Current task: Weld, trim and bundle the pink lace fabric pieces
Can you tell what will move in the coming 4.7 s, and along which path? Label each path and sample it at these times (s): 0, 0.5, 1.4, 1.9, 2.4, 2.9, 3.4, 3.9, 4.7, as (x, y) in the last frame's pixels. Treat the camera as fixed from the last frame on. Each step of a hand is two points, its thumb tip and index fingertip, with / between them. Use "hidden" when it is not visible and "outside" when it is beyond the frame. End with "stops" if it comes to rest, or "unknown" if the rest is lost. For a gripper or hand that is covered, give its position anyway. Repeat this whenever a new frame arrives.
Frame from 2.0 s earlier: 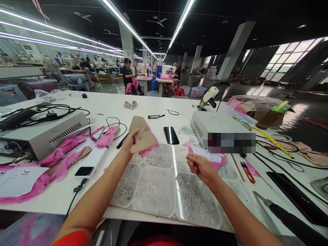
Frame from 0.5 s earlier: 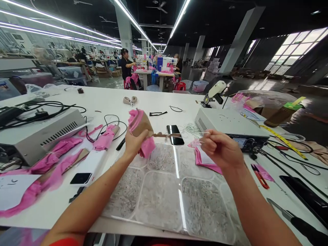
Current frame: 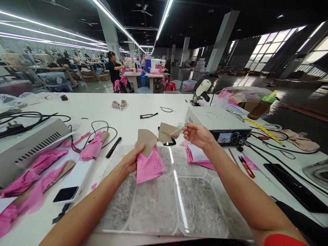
stack of pink lace pieces: (149, 159) (140, 160) (138, 168) (128, 172) (140, 170) (136, 176) (135, 177) (142, 175) (138, 173)
small brown paper piece with band: (168, 133) (176, 128) stops
red thread snips: (247, 167) (247, 167) (247, 167) (239, 163) (229, 159) (144, 210) (161, 161) (159, 167) (161, 176)
left hand: (146, 144)/(148, 145) (142, 150)/(144, 149) (139, 159)/(142, 155) (124, 166)/(133, 157) (132, 169)/(132, 164) (132, 180)/(128, 179) (121, 198)/(124, 184) (128, 190)/(133, 180) (118, 166)/(118, 163)
right hand: (187, 126)/(187, 125) (192, 130)/(190, 127) (187, 161)/(181, 163) unknown

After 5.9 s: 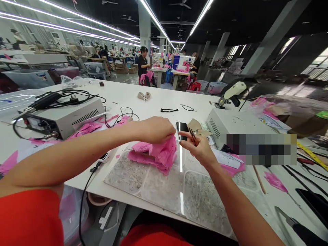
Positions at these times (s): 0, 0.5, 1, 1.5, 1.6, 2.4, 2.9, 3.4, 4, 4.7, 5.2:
red thread snips: (193, 135) (223, 156) (236, 200) (258, 176) (259, 193) (239, 198) (234, 204) (234, 199) (232, 194) (233, 191) (247, 213)
pink lace fabric piece: (163, 147) (193, 154) (208, 183) (221, 187) (220, 188) (217, 184) (217, 190) (215, 191) (215, 192) (217, 199) (222, 202)
left hand: (170, 138)/(168, 139) (182, 140)/(182, 145) (194, 202)/(195, 200) (221, 202)/(215, 194) (220, 199)/(215, 195) (217, 202)/(213, 193) (216, 192)/(211, 196) (224, 201)/(215, 195) (211, 189)/(209, 192) (228, 195)/(220, 197) (227, 196)/(218, 198)
right hand: (179, 141)/(178, 133) (211, 158)/(209, 158) (236, 202)/(223, 189) (244, 175)/(234, 173) (245, 187)/(232, 182) (234, 199)/(230, 195) (222, 202)/(222, 214) (221, 196)/(224, 208) (224, 197)/(224, 201) (224, 191)/(223, 193) (254, 215)/(244, 233)

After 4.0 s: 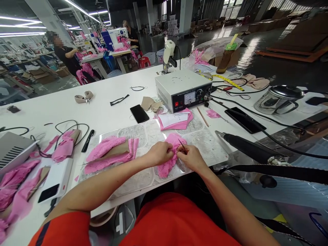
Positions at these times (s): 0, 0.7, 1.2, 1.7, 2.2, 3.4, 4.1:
red thread snips: (182, 147) (184, 144) (190, 155) (184, 156) (184, 156) (191, 138) (206, 172)
pink lace fabric piece: (172, 153) (174, 158) (176, 158) (176, 158) (175, 158) (182, 153) (185, 149)
left hand: (169, 153)/(168, 156) (177, 150)/(174, 155) (177, 151)/(174, 157) (177, 153)/(175, 159) (178, 153)/(176, 159) (186, 192)/(186, 170) (192, 183)/(191, 169)
right hand: (178, 153)/(179, 156) (178, 147)/(179, 149) (192, 154)/(193, 169) (186, 153)/(180, 165) (186, 153)/(181, 165) (190, 140)/(185, 141) (198, 173)/(195, 180)

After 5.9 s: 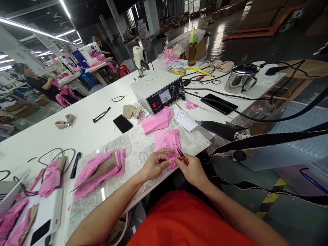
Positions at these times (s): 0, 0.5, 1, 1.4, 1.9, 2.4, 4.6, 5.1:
red thread snips: (182, 156) (180, 155) (181, 151) (177, 162) (176, 163) (177, 163) (135, 118) (129, 150)
pink lace fabric piece: (168, 144) (170, 144) (169, 144) (169, 144) (169, 144) (168, 144) (121, 133) (121, 146)
left hand: (175, 162)/(171, 169) (174, 163)/(172, 168) (172, 159)/(169, 164) (172, 158)/(171, 164) (172, 159)/(172, 163) (173, 159)/(173, 162) (102, 146)/(109, 141) (98, 172)/(99, 167)
right hand: (176, 159)/(176, 163) (178, 160)/(179, 155) (184, 153)/(178, 156) (180, 160)/(174, 173) (179, 159)/(175, 174) (179, 159)/(176, 174) (129, 127)/(133, 121) (123, 160)/(127, 153)

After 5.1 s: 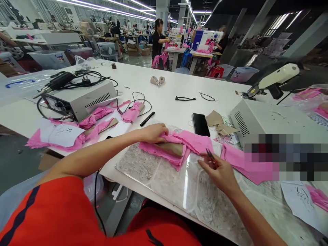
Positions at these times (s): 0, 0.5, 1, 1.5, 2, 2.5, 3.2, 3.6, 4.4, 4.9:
red thread snips: (211, 158) (187, 157) (187, 155) (187, 152) (228, 148) (304, 233) (284, 231) (275, 224) (265, 205) (270, 203)
pink lace fabric piece: hidden hidden (164, 146) (169, 147) (195, 155) (236, 193) (218, 187) (218, 186) (214, 191) (221, 194)
long brown paper sheet: (170, 148) (164, 144) (153, 127) (140, 123) stops
left hand: (167, 141)/(168, 137) (162, 125)/(164, 124) (148, 131)/(153, 130) (161, 154)/(162, 150) (174, 145)/(177, 144) (227, 215)/(220, 204) (250, 214)/(240, 203) (249, 207)/(240, 203) (248, 203)/(243, 200) (258, 202)/(245, 199)
right hand: (199, 159)/(200, 154) (181, 158)/(178, 160) (179, 165)/(178, 157) (180, 156)/(180, 158) (215, 151)/(211, 150) (278, 224)/(269, 217) (273, 229)/(262, 232) (263, 223)/(254, 226) (253, 203)/(246, 203) (257, 198)/(255, 200)

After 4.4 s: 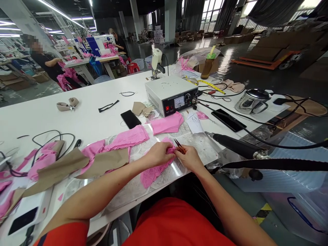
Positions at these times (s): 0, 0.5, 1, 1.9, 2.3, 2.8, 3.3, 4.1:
red thread snips: (180, 147) (181, 143) (181, 142) (175, 153) (175, 153) (175, 153) (190, 149) (186, 161)
pink lace fabric piece: (156, 165) (159, 164) (159, 163) (160, 164) (159, 164) (159, 164) (168, 159) (166, 153)
left hand: (173, 154)/(171, 155) (173, 149)/(169, 154) (171, 149)/(169, 151) (171, 152)/(171, 153) (171, 152)/(172, 154) (171, 151)/(170, 154) (172, 165)/(170, 161) (166, 169)/(165, 172)
right hand: (175, 151)/(174, 154) (175, 147)/(176, 148) (174, 145)/(176, 142) (177, 151)/(171, 161) (176, 151)/(171, 161) (176, 152)/(172, 160) (182, 153)/(184, 151) (179, 165)/(178, 169)

